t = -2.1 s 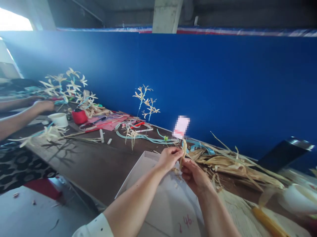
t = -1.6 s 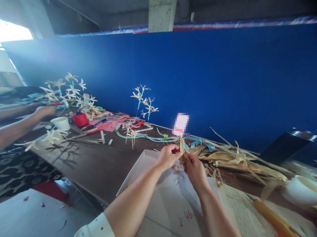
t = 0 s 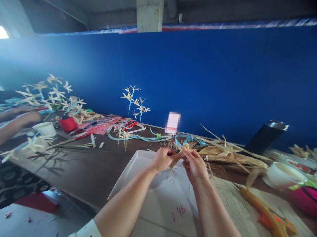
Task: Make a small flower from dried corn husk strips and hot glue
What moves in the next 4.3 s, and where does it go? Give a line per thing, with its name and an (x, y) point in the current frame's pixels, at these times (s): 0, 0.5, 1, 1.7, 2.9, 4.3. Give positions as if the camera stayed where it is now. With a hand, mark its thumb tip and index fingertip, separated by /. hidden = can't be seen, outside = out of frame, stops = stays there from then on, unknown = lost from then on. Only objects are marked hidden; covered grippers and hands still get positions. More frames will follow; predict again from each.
left hand: (180, 155)/(177, 160) (177, 153)/(174, 161) (179, 154)/(172, 162) (183, 161)/(178, 165) (178, 153)/(176, 158) (175, 149)/(174, 153)
right hand: (184, 149)/(188, 154) (185, 148)/(185, 147) (188, 149)/(188, 151) (189, 147)/(189, 148) (183, 148)/(182, 148) (180, 153)/(180, 154)

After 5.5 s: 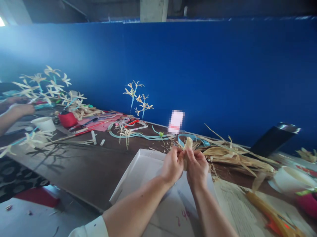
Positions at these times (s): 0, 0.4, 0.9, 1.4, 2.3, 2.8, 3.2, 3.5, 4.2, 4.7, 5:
wide corn husk piece: (187, 150) (189, 153) (183, 151) (184, 153) (180, 154) (181, 154) (178, 151) (179, 150) (181, 148) (182, 149) (183, 149)
left hand: (184, 150)/(182, 155) (186, 150)/(183, 153) (180, 150)/(180, 155) (182, 150)/(182, 154) (177, 149)/(177, 153) (177, 148)/(176, 154) (175, 146)/(175, 151) (177, 146)/(177, 148) (180, 153)/(178, 154) stops
right hand: (190, 148)/(189, 155) (193, 149)/(187, 156) (184, 150)/(186, 152) (187, 150)/(184, 154) (185, 150)/(184, 151) (186, 151)/(183, 151) (179, 155)/(179, 158) (180, 156)/(178, 159) (182, 154)/(180, 156) stops

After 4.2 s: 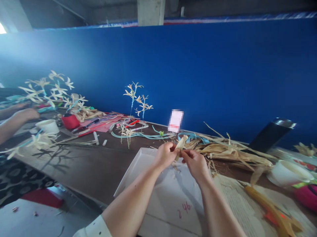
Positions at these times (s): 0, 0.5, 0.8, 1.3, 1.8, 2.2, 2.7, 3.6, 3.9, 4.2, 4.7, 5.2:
wide corn husk piece: (180, 145) (181, 146) (183, 146) (183, 146) (183, 146) (183, 146) (182, 145) (162, 137) (160, 141) stops
thin corn husk strip: hidden hidden hidden hidden hidden hidden (192, 150) (187, 148) (185, 147) (186, 148) (189, 151) (187, 150)
left hand: (179, 149)/(178, 151) (178, 150)/(176, 152) (178, 150)/(176, 153) (177, 150)/(175, 153) (178, 151)/(175, 153) (178, 151)/(176, 153) (178, 147)/(177, 150) (166, 141)/(164, 134) (181, 146)/(182, 150) (185, 151)/(183, 155) (185, 155)/(183, 158) (184, 152)/(182, 157)
right hand: (182, 151)/(180, 153) (182, 152)/(180, 155) (182, 152)/(181, 155) (182, 152)/(180, 154) (182, 152)/(181, 154) (182, 152)/(182, 155) (194, 151)/(193, 154) (190, 149)/(191, 151) (187, 148)/(188, 150) (186, 148)/(188, 150) (194, 146)/(195, 147) (190, 147)/(189, 148)

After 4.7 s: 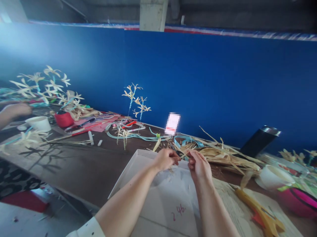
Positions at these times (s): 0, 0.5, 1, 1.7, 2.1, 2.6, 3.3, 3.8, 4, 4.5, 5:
thin corn husk strip: (185, 154) (183, 153) (182, 153) (181, 150) (181, 150) (181, 149) (182, 148) (179, 147) (180, 146) (178, 147) (181, 148)
left hand: (181, 158)/(179, 161) (180, 156)/(178, 160) (180, 161)/(181, 160) (180, 158)/(180, 162) (180, 163)/(179, 163) (179, 162)/(178, 163) (176, 163)/(178, 160) (179, 157)/(173, 152) (180, 157)/(173, 152) (178, 156)/(173, 153) (182, 161)/(178, 154)
right hand: (190, 150)/(191, 151) (186, 150)/(185, 151) (184, 151)/(185, 153) (181, 154)/(181, 151) (180, 155)/(181, 152) (180, 154)/(182, 150) (179, 155)/(180, 152) (178, 154)/(178, 150) (178, 154)/(178, 150) (177, 154)/(176, 150) (180, 154)/(180, 151)

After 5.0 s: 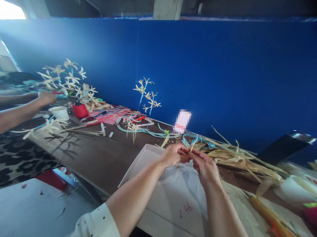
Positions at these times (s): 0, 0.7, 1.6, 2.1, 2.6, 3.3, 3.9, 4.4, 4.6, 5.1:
thin corn husk strip: (192, 147) (193, 155) (197, 148) (192, 147) (190, 150) (191, 150) (191, 153) (196, 156) (197, 156) (192, 151)
left hand: (192, 160)/(188, 153) (188, 165)/(188, 160) (191, 162)/(189, 159) (191, 160)/(187, 157) (191, 157)/(189, 157) (189, 161)/(188, 160) (190, 161)/(186, 160) (192, 166)/(189, 164) (192, 165)/(189, 163) (192, 160)/(188, 160)
right hand: (190, 153)/(190, 150) (195, 151)/(197, 154) (201, 149)/(199, 151) (190, 151)/(191, 151) (192, 151)/(192, 153) (192, 151)/(194, 152) (193, 151)/(194, 154) (202, 150)/(202, 155) (203, 150)/(204, 156) (195, 151)/(195, 152)

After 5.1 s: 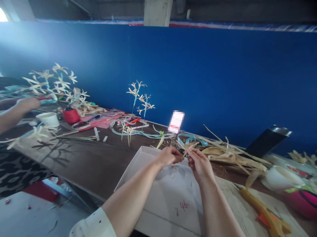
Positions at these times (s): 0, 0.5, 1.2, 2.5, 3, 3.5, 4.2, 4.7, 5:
left hand: (186, 159)/(182, 159) (185, 154)/(181, 157) (183, 155)/(181, 157) (183, 155)/(181, 157) (183, 155)/(181, 157) (182, 154)/(180, 157) (184, 154)/(181, 157) (185, 154)/(181, 157) (183, 152)/(181, 155)
right hand: (188, 149)/(189, 151) (186, 150)/(187, 151) (187, 149)/(186, 152) (183, 151)/(183, 154) (183, 151)/(183, 154) (183, 151)/(182, 152) (184, 151)/(182, 152) (184, 152)/(184, 153) (184, 150)/(181, 149)

